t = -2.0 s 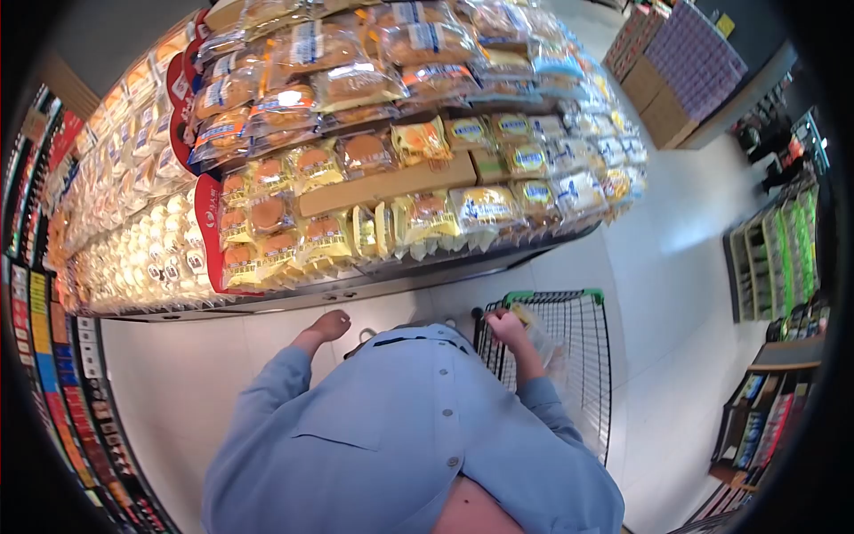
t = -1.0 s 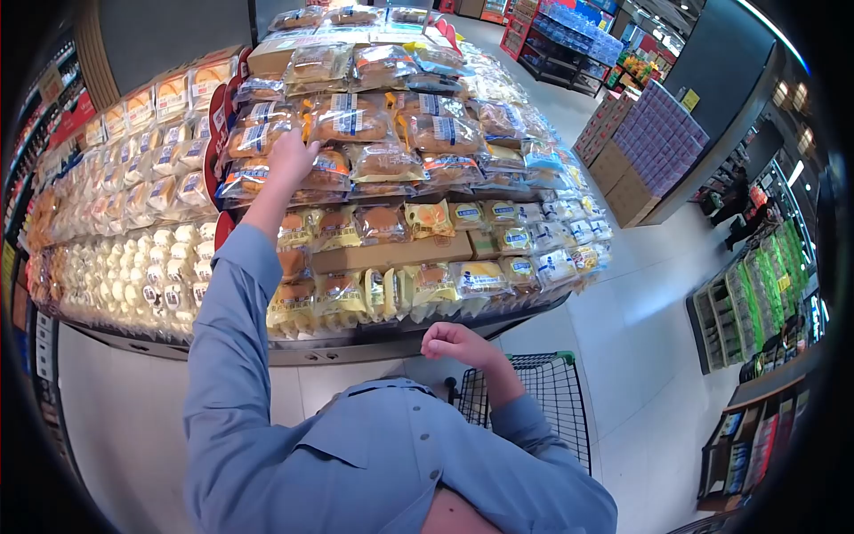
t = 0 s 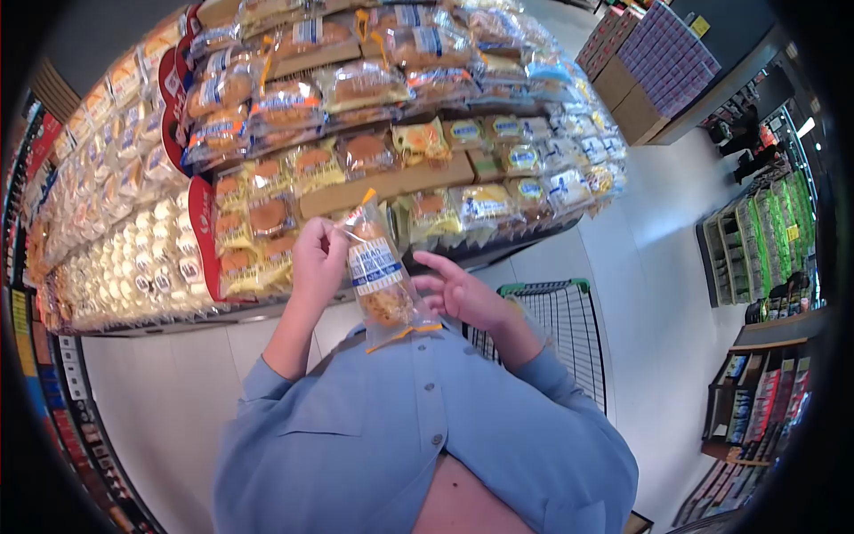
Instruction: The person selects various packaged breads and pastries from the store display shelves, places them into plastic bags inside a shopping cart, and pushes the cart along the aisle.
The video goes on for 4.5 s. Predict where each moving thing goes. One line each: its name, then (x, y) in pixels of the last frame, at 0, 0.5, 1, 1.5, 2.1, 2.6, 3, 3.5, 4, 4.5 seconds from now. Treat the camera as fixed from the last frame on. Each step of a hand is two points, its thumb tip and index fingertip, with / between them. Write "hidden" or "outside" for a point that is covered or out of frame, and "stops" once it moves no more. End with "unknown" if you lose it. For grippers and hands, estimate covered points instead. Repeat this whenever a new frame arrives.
long bread in clear wrapper with orange ends: (382, 274) (387, 253) (384, 257) (391, 264) (399, 263) (407, 257) (391, 250) (379, 258) (386, 253) (407, 265)
left hand: (340, 231)/(337, 241) (334, 227)/(325, 207) (359, 235)/(371, 225) (375, 236)/(384, 230) (388, 241)/(391, 232) (392, 239)/(380, 217) (401, 263)/(389, 225) (339, 235)/(404, 225) (381, 253)/(391, 233) (407, 271)/(410, 247)
right hand: (441, 296)/(419, 258) (401, 306)/(391, 267) (404, 311)/(394, 278) (413, 315)/(401, 285) (421, 308)/(412, 285) (423, 301)/(415, 279) (417, 321)/(412, 284) (418, 307)/(406, 297) (417, 308)/(418, 285) (428, 300)/(426, 274)

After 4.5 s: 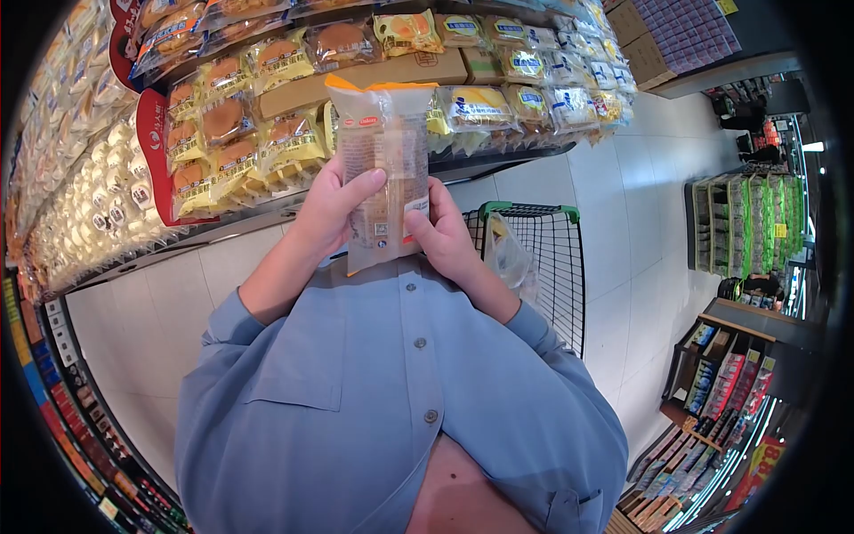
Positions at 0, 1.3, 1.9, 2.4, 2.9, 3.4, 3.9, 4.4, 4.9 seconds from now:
long bread in clear wrapper with orange ends: (383, 171) (415, 172) (406, 173) (415, 175) (429, 182) (435, 174) (451, 171) (434, 177) (434, 176)
left hand: (380, 174)/(386, 145) (411, 172)/(417, 150) (402, 172)/(408, 151) (412, 177)/(418, 156) (430, 185)/(434, 164) (436, 185)/(432, 157) (447, 230)/(442, 184) (430, 227)/(431, 192) (427, 228)/(427, 191)
right hand: (406, 213)/(404, 180) (448, 192)/(422, 197) (448, 192)/(419, 189) (449, 197)/(429, 196) (457, 201)/(442, 204) (464, 207)/(453, 188) (469, 209)/(459, 196) (460, 213)/(446, 199) (455, 213)/(443, 201)

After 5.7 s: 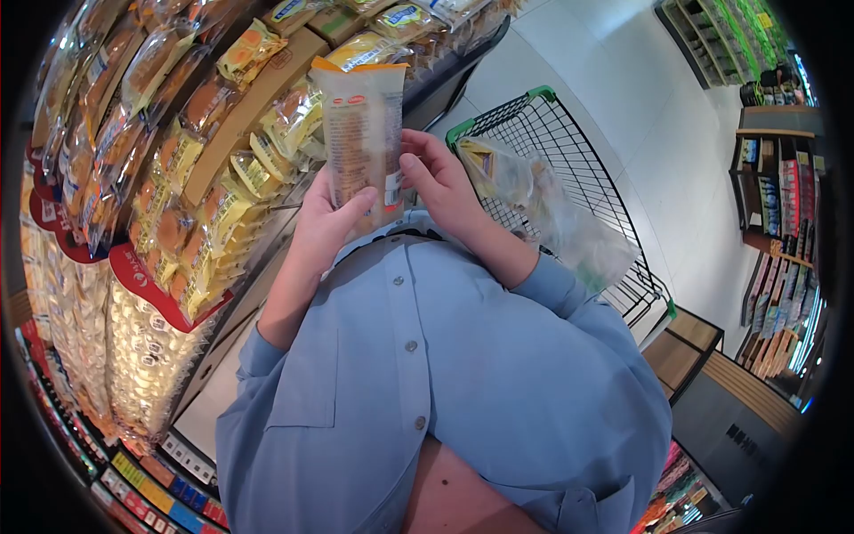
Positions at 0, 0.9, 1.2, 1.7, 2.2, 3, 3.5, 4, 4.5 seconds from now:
long bread in clear wrapper with orange ends: (363, 140) (489, 156) (499, 162) (497, 175) (482, 175) (518, 159) (544, 132) (372, 162) (372, 162)
shopping cart with green corners: (560, 207) (560, 207) (560, 207) (560, 207) (560, 207) (560, 207) (560, 207) (560, 207) (554, 247)
clear plastic bag of yellow pastries: (496, 171) (498, 160) (488, 167) (489, 166) (492, 173) (516, 164) (541, 136) (375, 173) (375, 173)
left hand: (371, 191)/(364, 159) (452, 164)/(463, 142) (477, 165)/(486, 156) (488, 173)/(502, 166) (461, 147)/(464, 143) (530, 121)/(526, 118) (545, 129)/(555, 122) (455, 174)/(471, 163) (435, 192)/(450, 172)
right hand: (401, 161)/(397, 137) (522, 171)/(548, 167) (510, 197)/(520, 191) (508, 202)/(507, 194) (514, 214)/(512, 206) (505, 204)/(495, 206) (521, 154)/(513, 148) (488, 188)/(479, 192) (484, 259)/(489, 256)

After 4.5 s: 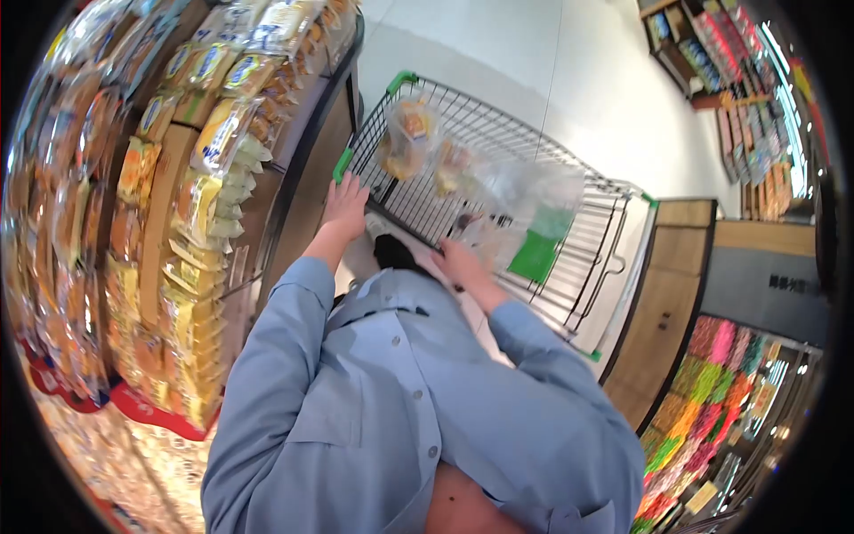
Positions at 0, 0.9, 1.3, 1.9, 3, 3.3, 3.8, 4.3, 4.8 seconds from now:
shopping cart with green corners: (496, 211) (499, 276) (504, 313) (470, 377) (491, 343) (512, 308) (509, 250) (511, 191) (522, 148)
left hand: (359, 212)/(365, 187) (353, 330)/(336, 310) (414, 382)/(395, 369) (422, 442)/(408, 431) (414, 412)/(392, 397) (410, 387)/(388, 363) (406, 330)/(388, 298) (403, 260)/(403, 229) (315, 110)/(315, 98)
right hand: (434, 254)/(440, 248) (479, 338)/(474, 324) (505, 360)/(498, 345) (501, 387)/(494, 373) (505, 372)/(506, 361) (509, 353)/(510, 343) (509, 312)/(510, 305) (494, 258)/(497, 246) (461, 194)/(461, 190)

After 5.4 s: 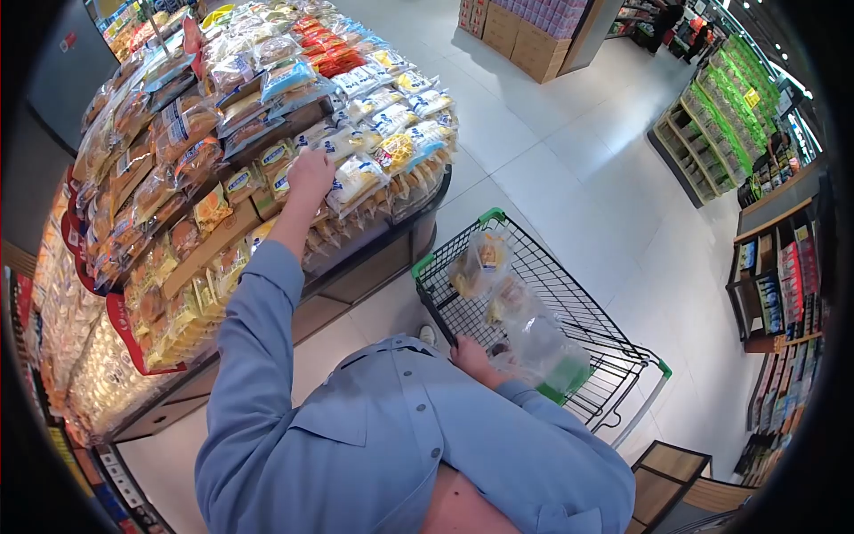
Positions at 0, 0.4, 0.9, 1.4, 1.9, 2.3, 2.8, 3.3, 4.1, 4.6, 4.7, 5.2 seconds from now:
shopping cart with green corners: (531, 320) (531, 313) (511, 308) (511, 308) (511, 308) (511, 308) (524, 312) (523, 309) (523, 313) (500, 319) (491, 324) (478, 349)
small white cake packet with blue print: (336, 147) (296, 174) (331, 298) (311, 316) (332, 305) (322, 173) (328, 156) stops
left hand: (330, 162)/(323, 163) (299, 171)/(293, 174) (317, 319)/(312, 320) (294, 313)/(307, 309) (302, 291)/(323, 295) (304, 163)/(305, 166) (312, 150)/(294, 152) (360, 174)/(344, 147) (373, 208)/(371, 185) (323, 344)/(321, 336) (313, 375)/(311, 372) (292, 429)/(293, 429)
right hand: (454, 348)/(457, 343) (451, 340)/(455, 336) (363, 290)/(351, 293) (337, 297)/(338, 305) (358, 288)/(355, 296) (438, 305)/(440, 306) (453, 342)/(462, 339) (451, 341)/(460, 340) (451, 343)/(458, 338) (450, 349)/(457, 344) (448, 352)/(456, 348) (430, 378)/(439, 374)

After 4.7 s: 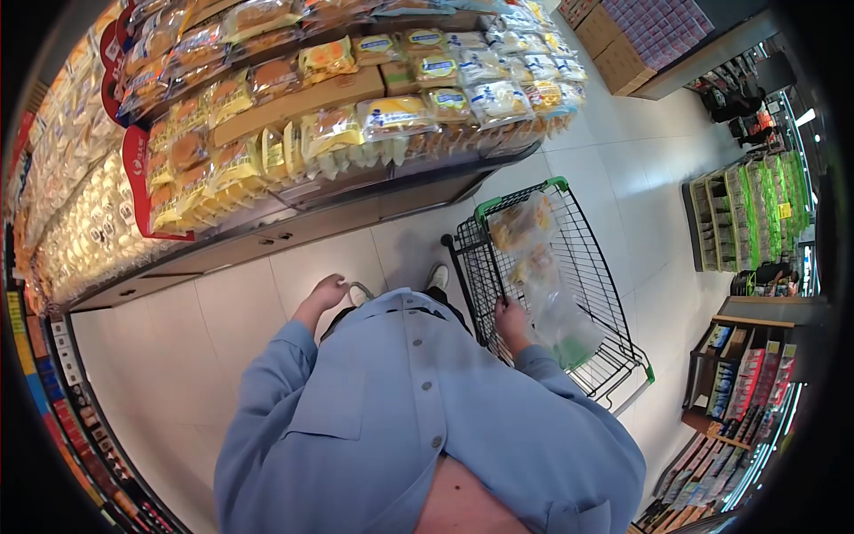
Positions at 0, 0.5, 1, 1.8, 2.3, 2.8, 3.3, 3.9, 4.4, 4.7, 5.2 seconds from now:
shopping cart with green corners: (547, 287) (534, 306) (540, 335) (487, 388) (441, 431) (351, 430) (285, 405) (243, 418) (230, 436) (193, 457) (177, 461)
left hand: (348, 284)/(342, 280) (293, 338)/(291, 338) (384, 365)/(378, 356) (322, 465)/(316, 456) (305, 521)/(305, 518) (255, 506)/(253, 500) (219, 487)/(220, 482) (190, 482)/(192, 478) (165, 460)/(167, 454) (153, 445)/(152, 432) (154, 442)/(153, 431)
right hand: (498, 300)/(502, 299) (475, 321)/(482, 319) (473, 382)/(476, 370) (449, 433)/(451, 424) (405, 457)/(415, 447) (295, 408)/(298, 396) (250, 398)/(255, 387) (228, 414)/(234, 399) (227, 448)/(237, 447) (192, 468)/(202, 467) (180, 477)/(192, 473)

